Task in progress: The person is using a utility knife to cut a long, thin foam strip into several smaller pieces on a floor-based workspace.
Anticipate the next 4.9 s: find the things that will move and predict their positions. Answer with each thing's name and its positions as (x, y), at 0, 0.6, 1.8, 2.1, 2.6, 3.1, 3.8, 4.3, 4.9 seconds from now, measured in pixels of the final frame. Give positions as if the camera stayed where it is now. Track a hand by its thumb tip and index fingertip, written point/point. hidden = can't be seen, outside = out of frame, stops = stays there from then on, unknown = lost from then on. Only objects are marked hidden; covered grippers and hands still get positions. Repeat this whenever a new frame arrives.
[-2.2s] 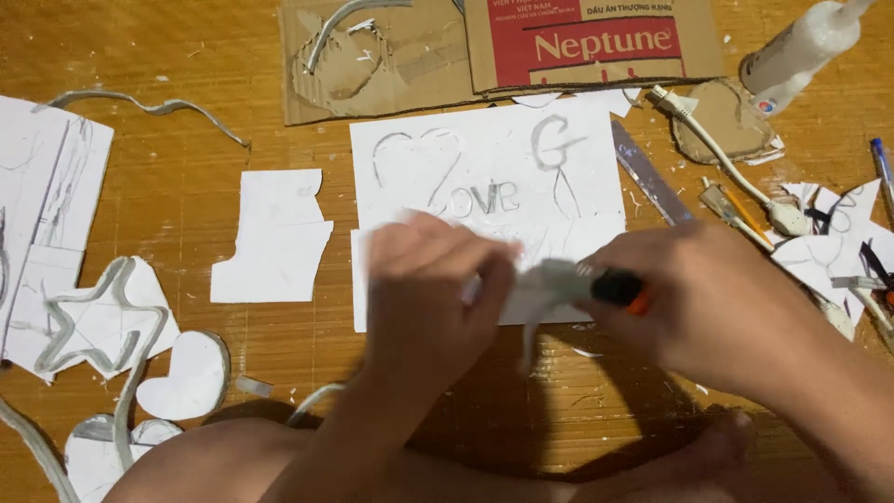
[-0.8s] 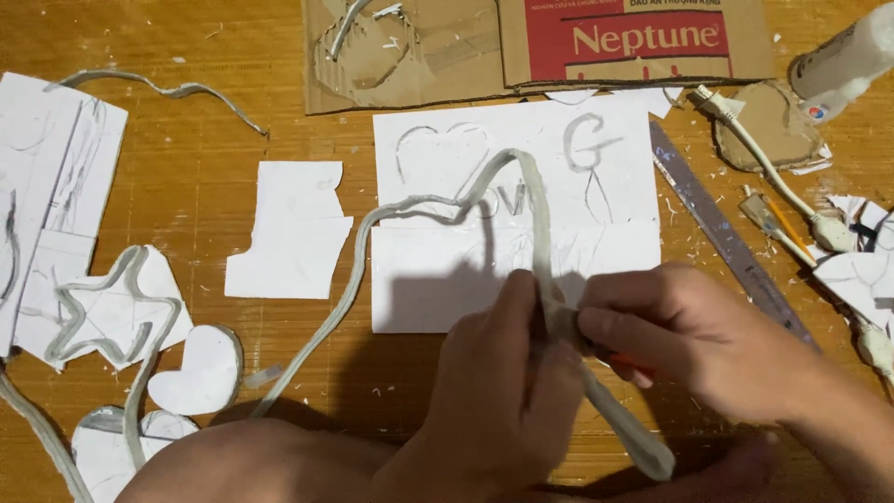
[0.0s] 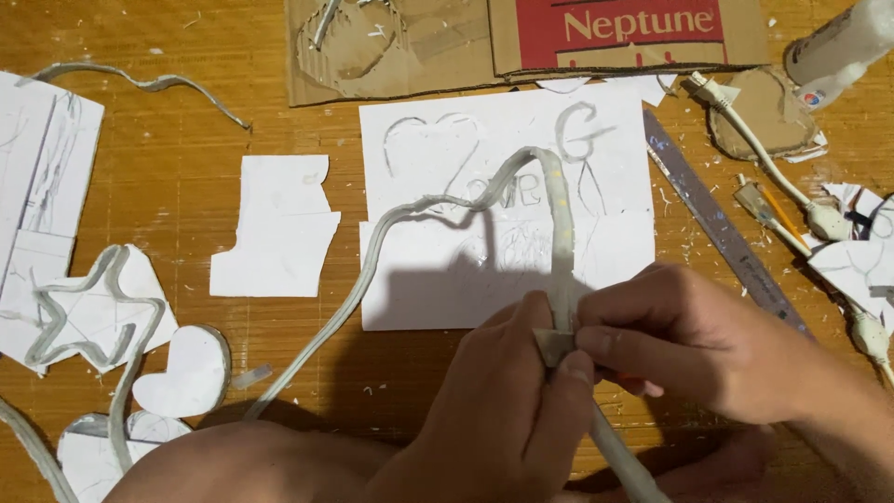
orange and black utility knife: (609, 363) (598, 346) (604, 310) (625, 298) (623, 295) (653, 241) (714, 278) (700, 284) (689, 282)
long thin grey-white strip: (531, 154) (538, 157) (539, 160) (571, 173) (561, 157) (531, 223) (555, 223) (559, 230) (555, 230)
left hand: (578, 373)/(593, 371) (568, 359)/(590, 365) (556, 360)/(569, 337) (566, 336)/(572, 351) (556, 304)/(595, 325) (536, 341)/(514, 331) (525, 231)/(516, 231) (523, 229)/(474, 158) (521, 235)/(508, 203)
right hand: (583, 354)/(622, 403) (588, 348)/(603, 392) (580, 317)/(576, 355) (594, 309)/(584, 340) (584, 329)/(566, 331) (620, 262)/(632, 257) (664, 229)/(617, 196) (657, 243)/(624, 243) (640, 245)/(607, 223)

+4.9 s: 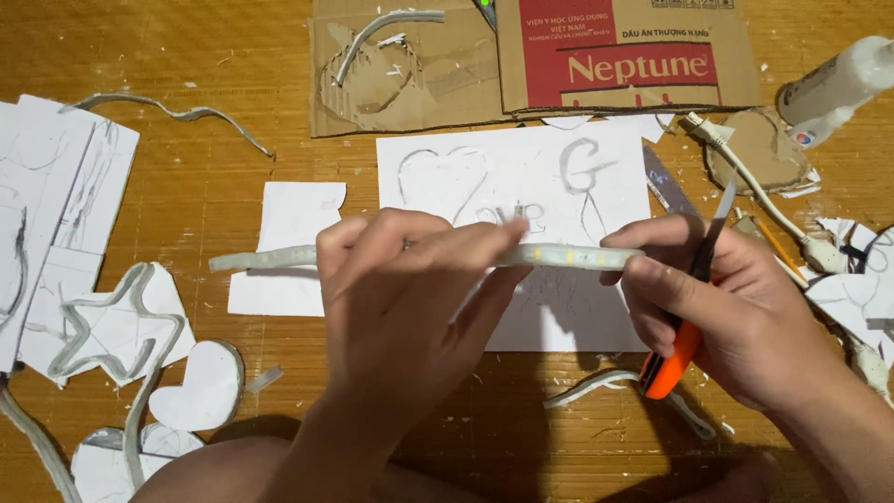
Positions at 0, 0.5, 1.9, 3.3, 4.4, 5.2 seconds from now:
orange and black utility knife: (687, 307) (690, 302) (696, 306) (637, 278) (661, 323) (756, 290)
long thin grey-white strip: (559, 256) (566, 269) (559, 273) (526, 242) (449, 274) (445, 274)
left hand: (526, 259)/(515, 230) (547, 273)/(537, 254) (527, 272)/(523, 241) (500, 228)/(507, 211) (545, 292)/(552, 292) (558, 296)/(520, 312)
right hand: (640, 271)/(609, 250) (631, 289)/(616, 269) (620, 305)/(608, 294) (588, 298)/(586, 296) (638, 246)/(604, 228) (730, 219)/(729, 259)

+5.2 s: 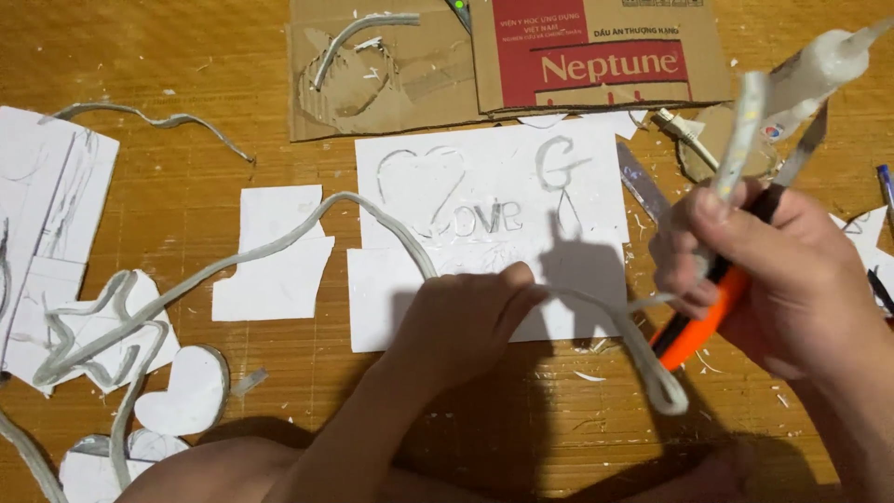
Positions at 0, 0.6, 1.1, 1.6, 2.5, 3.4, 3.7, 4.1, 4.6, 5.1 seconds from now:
orange and black utility knife: (726, 279) (657, 268) (636, 281) (694, 269) (693, 273) (644, 301) (653, 385) (614, 396) (608, 384) (606, 385)
long thin grey-white strip: (430, 272) (495, 254) (429, 284) (449, 220) (443, 190) (432, 260) (408, 265) (416, 281) stops
left hand: (542, 293)/(506, 309) (506, 258)/(507, 247) (534, 280)/(540, 283) (543, 291)/(548, 274) (557, 295)/(560, 286) (546, 297)/(549, 269) (515, 263)/(515, 233) (521, 283)/(528, 248) (523, 284)/(532, 256) (524, 292)/(534, 257)
right hand: (700, 212)/(700, 251) (597, 293)/(594, 275) (586, 290)/(570, 245) (624, 275)/(616, 262) (617, 270)/(617, 263) (604, 263)/(586, 285) (598, 280)/(587, 309) (573, 318)/(576, 371) (576, 306)/(580, 358) (574, 306)/(578, 358)

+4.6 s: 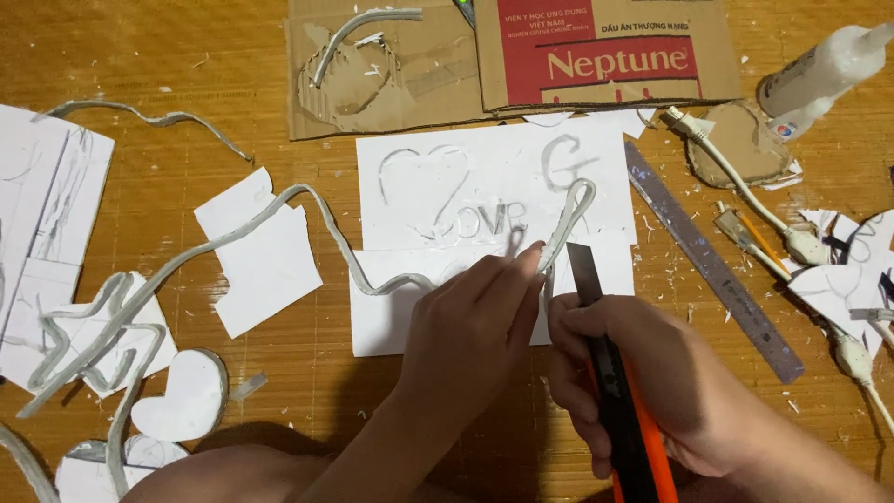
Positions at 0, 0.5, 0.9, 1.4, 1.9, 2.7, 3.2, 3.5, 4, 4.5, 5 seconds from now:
orange and black utility knife: (615, 384) (612, 386) (611, 387) (613, 390) (648, 316) (638, 310) (648, 309) (679, 288) (690, 284) (606, 267) (612, 281)
long thin grey-white strip: (416, 281) (418, 282) (418, 269) (416, 249) (431, 249) (448, 250) (444, 251) (511, 285) (478, 259) (494, 277) (518, 286)
left hand: (528, 283)/(538, 254) (529, 291)/(540, 255) (536, 290)/(548, 253) (532, 293)/(550, 262) (565, 302)/(554, 258) (553, 294)/(532, 318) (562, 319)/(549, 322) (507, 277)/(516, 277) (437, 289)/(437, 256) (471, 299)/(474, 291) (517, 314)/(511, 328)
right hand: (582, 305)/(585, 358) (580, 305)/(584, 358) (580, 308)/(582, 361) (580, 310)/(584, 362) (589, 281)/(577, 275) (580, 282)/(589, 308) (618, 237)/(599, 271) (676, 198)/(635, 235) (633, 250)/(659, 219) (568, 285)/(569, 263) (557, 286)/(542, 273)

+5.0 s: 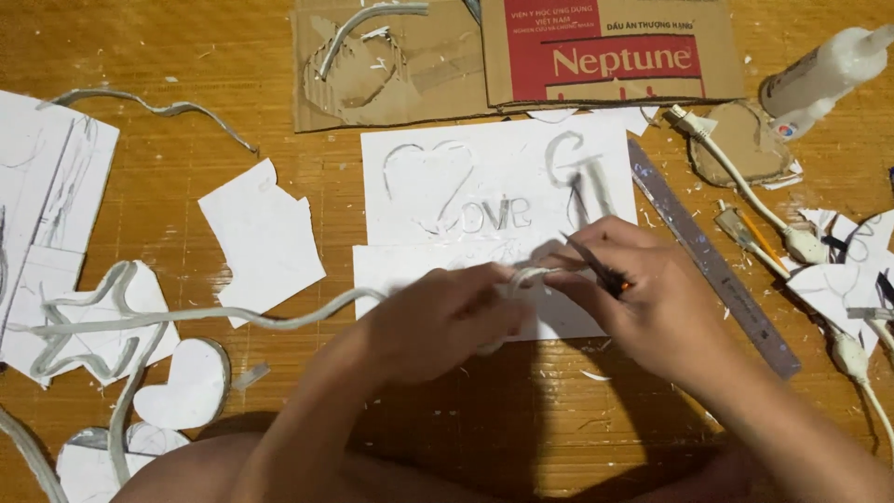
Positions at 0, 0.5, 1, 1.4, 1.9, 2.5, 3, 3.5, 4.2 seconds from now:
orange and black utility knife: (609, 278) (646, 255) (668, 246) (639, 255) (611, 284) (608, 285) (606, 283) (594, 285) (582, 298)
long thin grey-white strip: (517, 282) (536, 287) (538, 262) (543, 273) (535, 255) (545, 257) (544, 254) (540, 250) (538, 250)
left hand: (516, 310)/(510, 324) (540, 328)/(575, 270) (529, 276)/(565, 280) (539, 281)/(579, 295) (537, 287)/(565, 257) (536, 293)/(555, 308) (534, 284)/(559, 295) (528, 285)/(547, 252) (520, 280)/(548, 255)
right hand: (555, 282)/(541, 270) (567, 261)/(580, 225) (619, 219)/(643, 200) (602, 238)/(571, 189) (566, 283)/(555, 274) (566, 300)/(539, 285) (560, 296)/(538, 289) (564, 296)/(530, 284) (557, 292)/(530, 295)

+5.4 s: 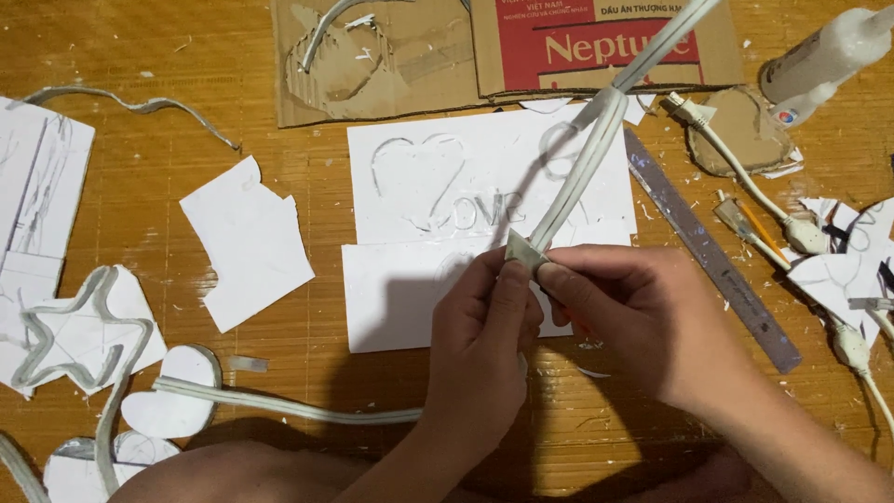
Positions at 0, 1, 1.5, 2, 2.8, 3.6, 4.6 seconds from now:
orange and black utility knife: (573, 300) (572, 292) (632, 305) (641, 296) (647, 288) (640, 286) (626, 315)
long thin grey-white strip: (531, 251) (531, 251) (544, 277) (560, 275) (563, 282) (557, 287) (562, 277)
left hand: (515, 270)/(549, 266) (518, 272)/(550, 266) (517, 294)/(569, 238) (545, 303)/(576, 233) (562, 315)/(574, 225) (555, 326)/(558, 220) (574, 334)/(572, 317)
right hand: (552, 287)/(524, 281) (540, 291)/(513, 294) (563, 272)/(549, 274) (606, 260)/(583, 262) (609, 272)/(586, 264) (588, 267)/(570, 258) (570, 283)/(568, 283)

